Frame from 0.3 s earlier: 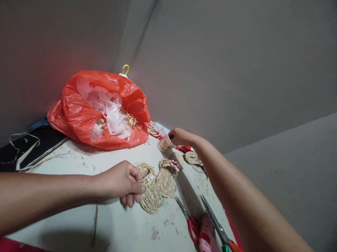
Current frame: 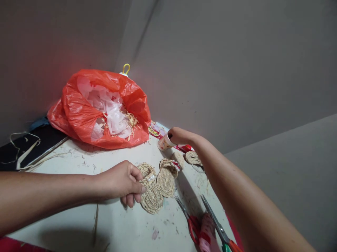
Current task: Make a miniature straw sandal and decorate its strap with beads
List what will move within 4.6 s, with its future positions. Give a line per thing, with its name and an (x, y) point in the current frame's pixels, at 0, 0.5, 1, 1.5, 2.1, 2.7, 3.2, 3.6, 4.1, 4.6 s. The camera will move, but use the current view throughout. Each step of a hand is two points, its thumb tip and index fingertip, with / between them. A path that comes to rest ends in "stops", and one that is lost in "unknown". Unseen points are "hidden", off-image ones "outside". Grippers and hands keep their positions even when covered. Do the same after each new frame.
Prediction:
small clear bead: hidden hidden hidden hidden (184, 177) (154, 190) hidden hidden hidden hidden
left hand: (149, 194)/(139, 185) (149, 193)/(140, 185) (150, 194)/(139, 187) (150, 194)/(140, 186) (150, 193)/(142, 190) (149, 196)/(143, 194) (146, 195)/(143, 196) (148, 196)/(145, 199) (149, 196)/(143, 192) (150, 197)/(143, 189)
right hand: (165, 142)/(166, 140) (163, 141)/(165, 139) (165, 142)/(166, 140) (168, 135)/(169, 136) (183, 175)/(183, 177) (155, 191)/(155, 193) (153, 193)/(146, 193) (155, 189)/(158, 195) (168, 186)/(172, 192) (213, 181)/(211, 189)

